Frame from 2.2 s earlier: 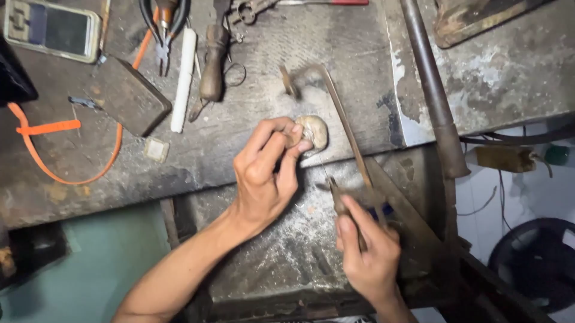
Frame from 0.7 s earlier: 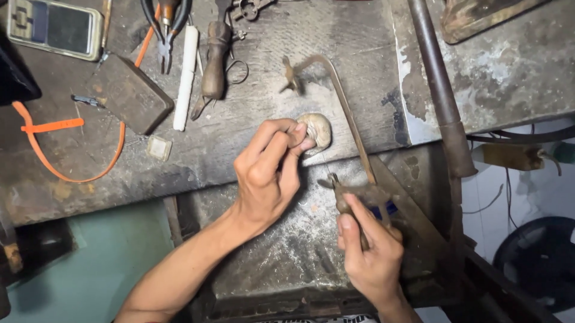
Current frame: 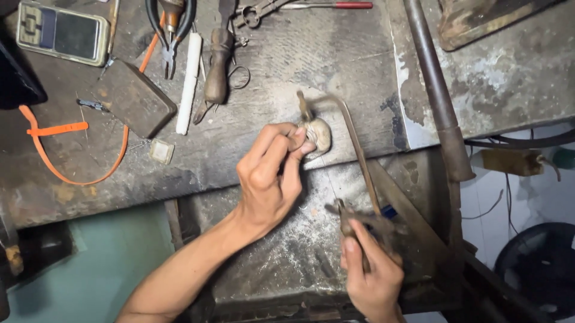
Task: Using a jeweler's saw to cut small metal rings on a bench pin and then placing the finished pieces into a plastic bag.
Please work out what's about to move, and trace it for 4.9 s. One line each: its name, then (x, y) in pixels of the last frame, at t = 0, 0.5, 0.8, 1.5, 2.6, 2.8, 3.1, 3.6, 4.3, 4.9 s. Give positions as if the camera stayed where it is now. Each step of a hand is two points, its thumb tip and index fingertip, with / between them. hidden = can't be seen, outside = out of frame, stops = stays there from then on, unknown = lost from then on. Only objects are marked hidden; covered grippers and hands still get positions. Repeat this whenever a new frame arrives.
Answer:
jeweler's saw with wooden handle: (367, 178) (370, 175) (368, 173) (360, 155) (368, 170) (361, 166) stops
left hand: (304, 139)/(301, 149) (308, 142)/(305, 137) (306, 142)/(306, 138) (304, 140)/(303, 143) (304, 140)/(303, 147) (305, 141)/(304, 148) (305, 139)/(302, 149) (304, 140)/(300, 150) stops
right hand: (347, 245)/(353, 223) (350, 243)/(355, 223) (351, 244)/(354, 223) (346, 222)/(349, 199) (357, 241)/(360, 219) (348, 237)/(351, 213) (347, 233)/(348, 210) (346, 226)/(349, 204) (350, 233)/(351, 208) (346, 233)/(349, 209)

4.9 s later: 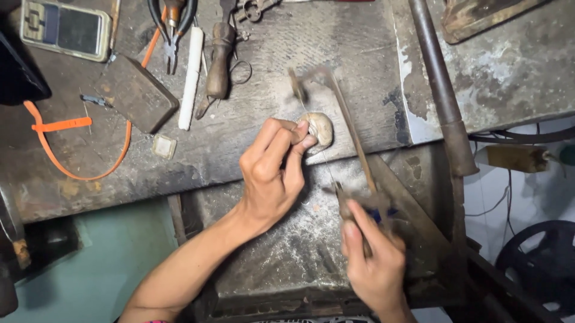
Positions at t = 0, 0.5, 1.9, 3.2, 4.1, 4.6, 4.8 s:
jeweler's saw with wooden handle: (362, 158) (363, 153) (370, 174) (366, 163) (366, 168) (377, 150) (372, 149)
left hand: (306, 134)/(302, 150) (307, 134)/(302, 148) (306, 135)/(302, 149) (303, 135)/(301, 147) (305, 134)/(303, 145) (308, 139)/(309, 125) (310, 139)/(307, 129)
right hand: (347, 229)/(351, 205) (352, 223)/(354, 198) (361, 245)/(363, 226) (354, 232)/(356, 209) (355, 234)/(357, 216) (359, 224)/(365, 205) (357, 224)/(363, 202)

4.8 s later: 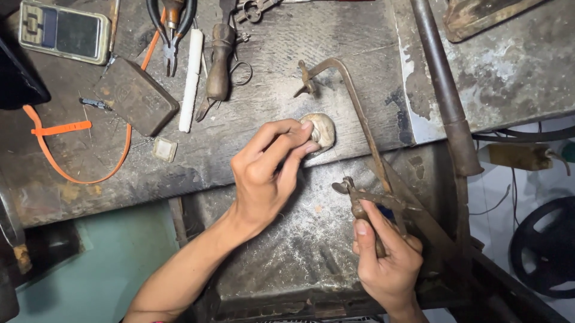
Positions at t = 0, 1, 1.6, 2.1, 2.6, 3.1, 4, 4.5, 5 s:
jeweler's saw with wooden handle: (374, 150) (368, 165) (367, 157) (364, 147) (372, 170) (362, 146) (364, 152) (370, 172) (359, 159)
left hand: (312, 141)/(309, 131) (304, 139)/(308, 136) (307, 137)/(307, 139) (309, 137)/(308, 137) (306, 138)/(306, 142) stops
right hand: (360, 225)/(366, 204) (357, 237)/(361, 213) (357, 232)/(359, 207) (353, 218)/(355, 193) (366, 242)/(368, 220) (351, 219)/(354, 193) (353, 220)/(353, 197) (358, 245)/(362, 224) (347, 228)/(347, 208)

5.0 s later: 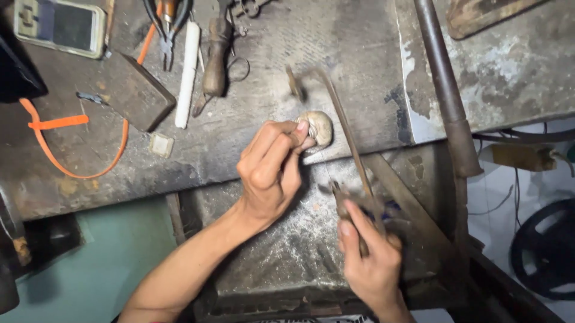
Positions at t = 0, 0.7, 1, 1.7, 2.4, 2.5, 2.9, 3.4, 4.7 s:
jeweler's saw with wooden handle: (358, 158) (366, 171) (362, 169) (426, 157) (406, 55) (388, 49) (405, 44) (403, 57) (441, 103)
small silver ring: (310, 132) (312, 131) (312, 131) (308, 130) (302, 149) (302, 154) (300, 156) (304, 156) (261, 147)
left hand: (302, 133)/(303, 142) (302, 135)/(304, 140) (300, 133)/(302, 142) (303, 136)/(300, 141) (294, 155)/(292, 139) (293, 159)/(292, 144) (292, 162)/(283, 137) (296, 164)/(281, 129) (263, 154)/(264, 144)
right hand: (344, 227)/(345, 207) (351, 243)/(355, 223) (350, 239)/(353, 220) (387, 236)/(392, 217) (338, 171)/(360, 128) (320, 164)/(338, 123) (316, 160)/(345, 115) (314, 162)/(341, 123) (357, 202)/(373, 175)

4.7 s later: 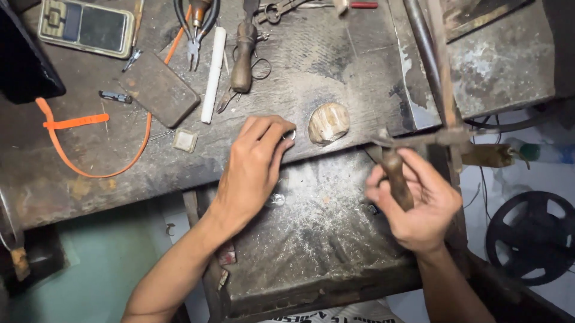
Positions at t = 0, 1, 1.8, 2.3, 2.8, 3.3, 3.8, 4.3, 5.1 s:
jeweler's saw with wooden handle: (446, 85) (367, 172) (423, 139) (425, 126) (411, 119) (395, 126) (377, 128) (370, 130) (374, 149)
small silver ring: (289, 134) (289, 134) (294, 132) (326, 106) (321, 103) (330, 109) (332, 115) stops
white wax candle stick: (213, 74) (314, 179) (231, 120) stops
left hand: (291, 140)/(292, 130) (303, 196)/(310, 194) (298, 137)/(302, 122) (320, 105)/(326, 98) (330, 109)/(330, 90) (332, 116)/(328, 93) (327, 121)/(328, 118) stops
right hand: (376, 180)/(392, 152) (350, 225)/(357, 210) (382, 210)/(408, 182) (380, 205)/(409, 168) (375, 201)/(403, 162) (366, 206)/(389, 166) (364, 196)/(367, 177) (358, 193)/(361, 174) (365, 211)/(366, 192)

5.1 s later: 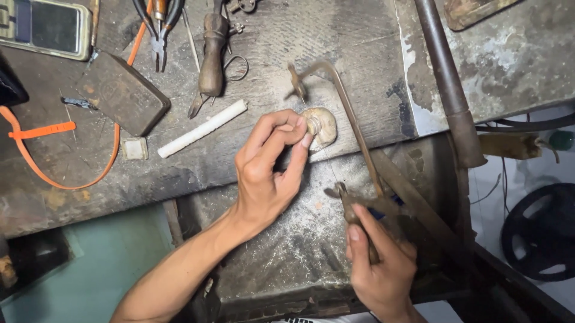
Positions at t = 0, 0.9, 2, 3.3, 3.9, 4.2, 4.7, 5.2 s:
jeweler's saw with wooden handle: (367, 159) (367, 146) (364, 145) (363, 146) (368, 160) (370, 167) (441, 119) (425, 67)
small silver ring: (313, 126) (314, 127) (313, 128) (314, 127) (313, 127) (314, 127) (315, 144) (318, 163)
left hand: (306, 135)/(304, 134) (306, 135)/(302, 139) (308, 136)/(304, 135) (308, 136)/(304, 136) (307, 136)/(303, 136) (308, 136)/(303, 137) (310, 141)/(319, 125) (311, 173)/(314, 149)
right hand: (354, 230)/(356, 208) (351, 224)/(353, 199) (345, 220)/(351, 198) (346, 220)/(348, 196) (347, 232)/(351, 210) (359, 240)/(361, 219) (366, 209)/(390, 168) (323, 167)/(375, 118)

